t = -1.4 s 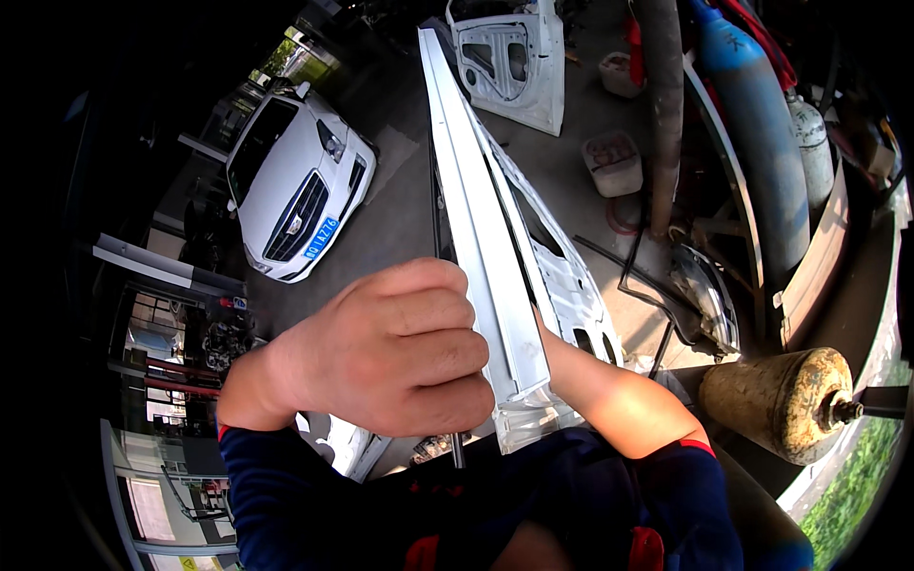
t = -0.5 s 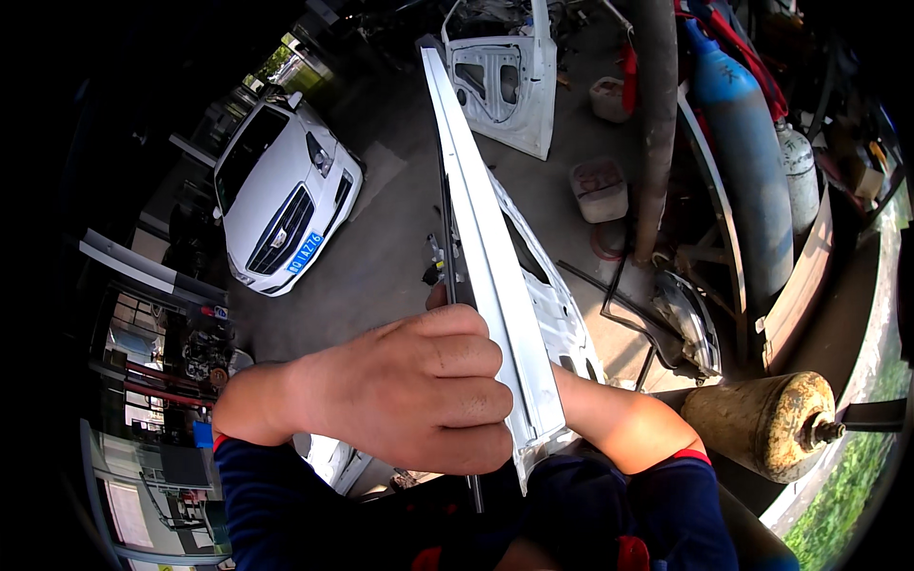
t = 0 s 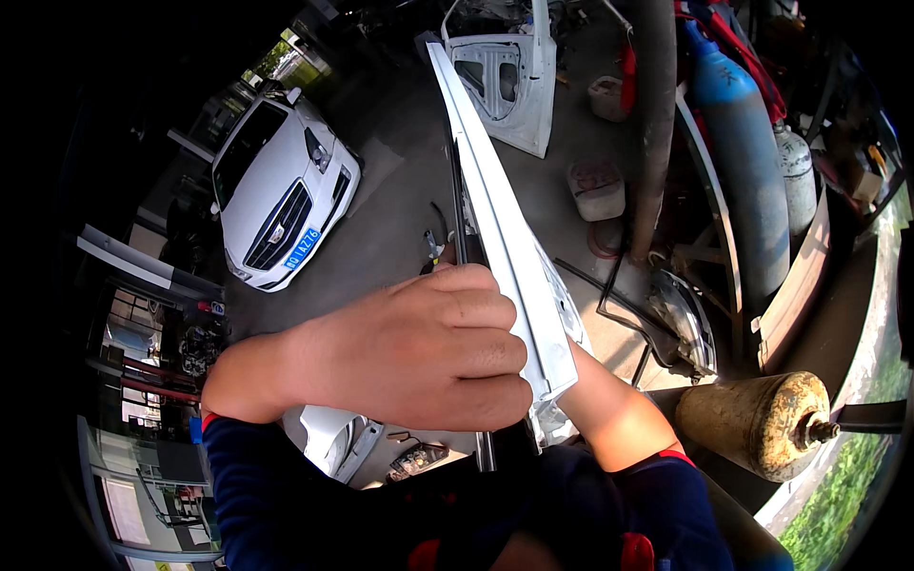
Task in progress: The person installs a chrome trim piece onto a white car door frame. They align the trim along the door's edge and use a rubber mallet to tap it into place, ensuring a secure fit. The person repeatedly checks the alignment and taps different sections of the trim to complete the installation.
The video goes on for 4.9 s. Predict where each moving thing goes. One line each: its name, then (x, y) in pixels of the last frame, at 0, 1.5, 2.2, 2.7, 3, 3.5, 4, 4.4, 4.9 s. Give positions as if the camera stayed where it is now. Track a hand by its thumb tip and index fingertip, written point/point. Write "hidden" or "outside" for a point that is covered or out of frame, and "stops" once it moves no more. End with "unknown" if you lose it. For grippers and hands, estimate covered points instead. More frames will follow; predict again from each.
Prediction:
white car door with window frame: (514, 271) (379, 330) (433, 214) (455, 194) (456, 190) (461, 169) (499, 239) (480, 218) (472, 229)
chrome trim strip: (464, 243) (485, 378) (542, 215) (576, 191) (585, 177) (533, 163) (521, 248) (511, 219) (502, 233)
dark-handled scraper: hidden (480, 309) (596, 304) (577, 263) (608, 279) (598, 332) (539, 390) (530, 376) (502, 356)
left hand: (491, 398)/(487, 393) (526, 431)/(557, 377) (523, 156)/(570, 172) (540, 138)/(583, 169) (555, 134)/(601, 157) (467, 97)/(516, 120) (500, 139)/(534, 187) (501, 281)/(508, 307) (480, 264)/(513, 332)
right hand: (457, 277)/(427, 268) (449, 375)/(543, 317) (589, 349)/(597, 351) (551, 295)/(585, 293) (588, 307)/(638, 303) (591, 444)/(588, 410) (547, 476)/(519, 449) (545, 452)/(519, 424) (488, 384)/(521, 382)

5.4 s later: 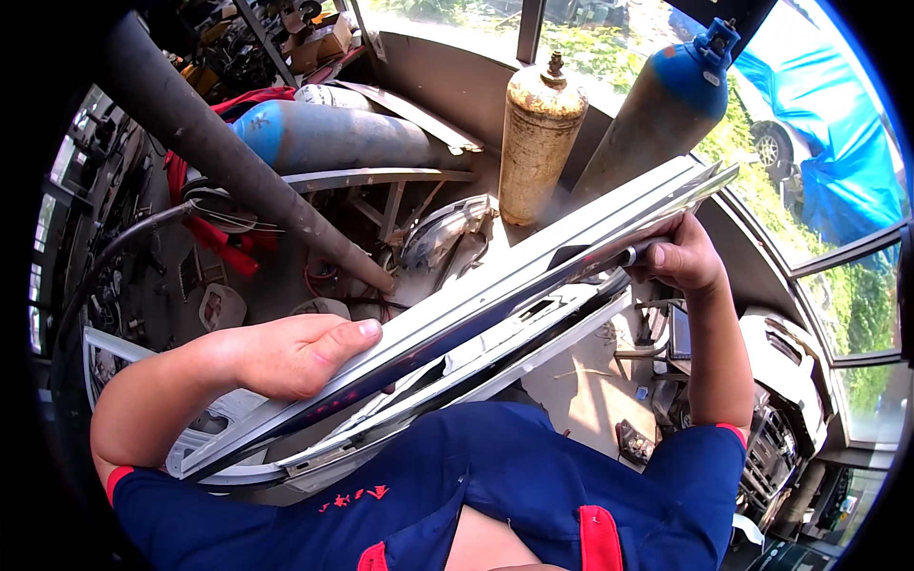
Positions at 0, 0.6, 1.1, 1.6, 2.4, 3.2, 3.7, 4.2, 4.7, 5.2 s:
white car door with window frame: (478, 343) (470, 320) (464, 325) (455, 327) (425, 366) (418, 384) (413, 390) (432, 388) (440, 406) (448, 432)
chrome trim strip: (471, 321) (488, 336) (482, 340) (471, 336) (422, 267) (413, 275) (410, 280) (412, 257) (359, 309) (683, 138)
dark-handled scraper: (617, 258) (604, 273) (593, 281) (571, 271) (497, 247) (483, 241) (461, 241) (447, 249) (442, 316) (465, 293)
left hand: (381, 316)/(396, 375) (370, 332)/(355, 383) (374, 325)/(359, 382) (374, 324)/(365, 381) (357, 262)/(366, 313) (367, 262)/(366, 313) (371, 266)/(369, 316) (353, 210)/(359, 265) (542, 217)/(543, 176) (440, 219)/(438, 177)
right hand: (658, 259)/(611, 240) (643, 265)/(629, 255) (633, 286)/(607, 239) (613, 278)/(600, 260) (496, 267)/(488, 283) (477, 270)/(489, 276) (444, 283)/(433, 280) (452, 273)/(406, 262) (425, 291)/(401, 308) (441, 256)/(415, 258)

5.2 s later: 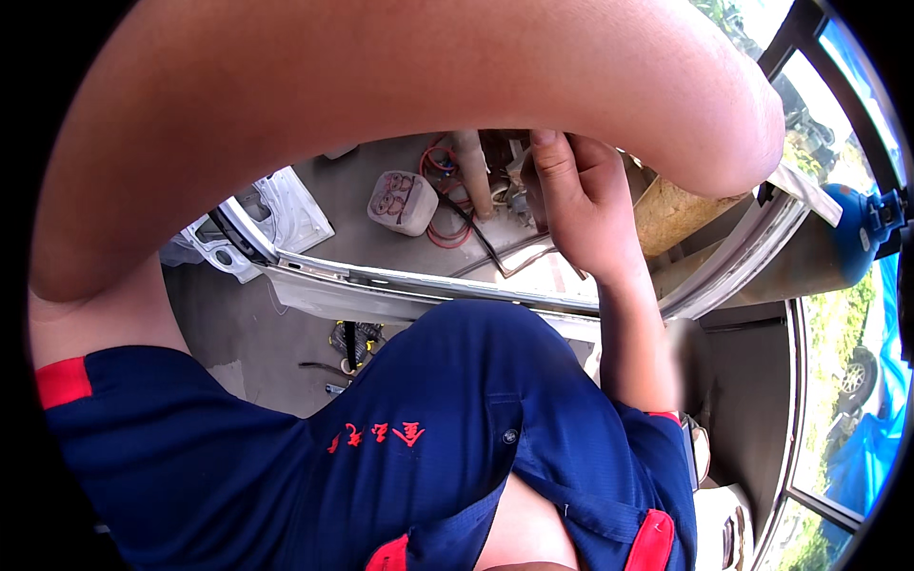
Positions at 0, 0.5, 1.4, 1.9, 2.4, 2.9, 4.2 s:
white car door with window frame: (421, 293) (410, 304) (437, 295) (436, 301) (452, 287) (456, 272) (477, 253)
chrome trim strip: (807, 193) (805, 190) (804, 186) (804, 184) (494, 102) (503, 117) (526, 152)
dark-handled scraper: (534, 186) (547, 217) (603, 237) (632, 181) (627, 163) (608, 179) (610, 183)
left hand: (557, 107)/(578, 83) (541, 119)/(559, 96) (569, 127)/(580, 108) (569, 129)/(573, 111) (654, 148)/(650, 129) (687, 179)/(683, 155) (731, 156)/(706, 157)
right hand: (537, 131)/(516, 131) (553, 160)/(534, 165) (626, 272)/(614, 222) (665, 215)/(641, 176) (657, 194)/(641, 184) (626, 218)/(616, 167) (646, 214)/(623, 182)

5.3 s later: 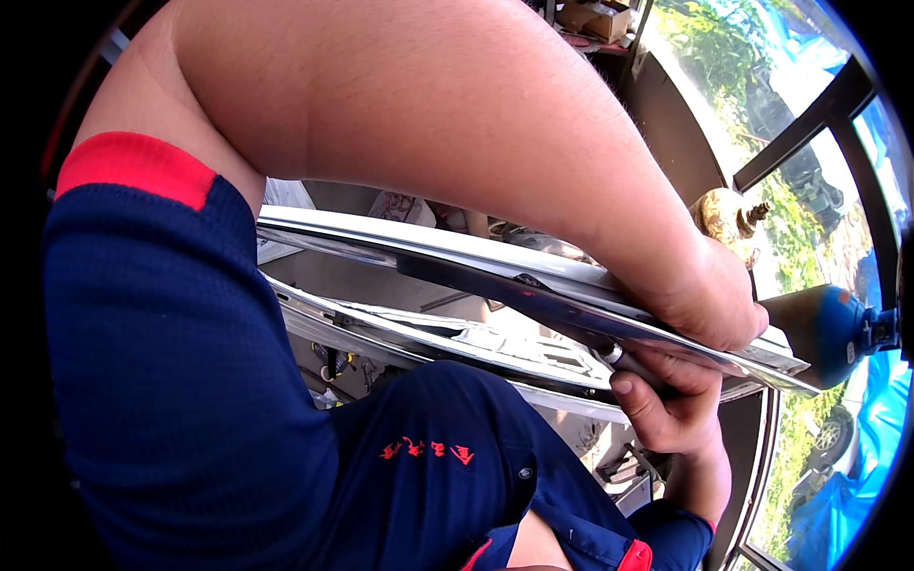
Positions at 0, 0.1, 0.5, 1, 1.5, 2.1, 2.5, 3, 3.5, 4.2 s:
white car door with window frame: (464, 331) (465, 329) (463, 327) (465, 319) (466, 323) (446, 385) (432, 396) (425, 399) (430, 362) (390, 303)
chrome trim strip: (521, 297) (522, 298) (519, 300) (527, 296) (530, 317) (551, 240) (539, 225) (515, 222) (510, 132) (447, 70)
dark-handled scraper: (597, 343) (598, 343) (590, 345) (586, 336) (586, 353) (578, 308) (563, 294) (567, 282) (605, 190) (605, 190)
left hand: (741, 336)/(710, 332) (742, 339)/(709, 334) (752, 333)/(703, 331) (671, 353)/(617, 362) (683, 356)/(627, 368) (757, 358)/(724, 352) (723, 336)/(692, 318) (296, 101)/(310, 91) (351, 128)/(340, 104) (403, 212)/(408, 184)
right hand: (625, 385)/(617, 343) (623, 387)/(615, 345) (615, 382)/(602, 343) (608, 377)/(605, 334) (608, 406)/(602, 355) (585, 376)/(588, 320) (558, 362)/(563, 310) (572, 361)/(566, 315) (498, 380)/(499, 369) (501, 422)/(502, 420)

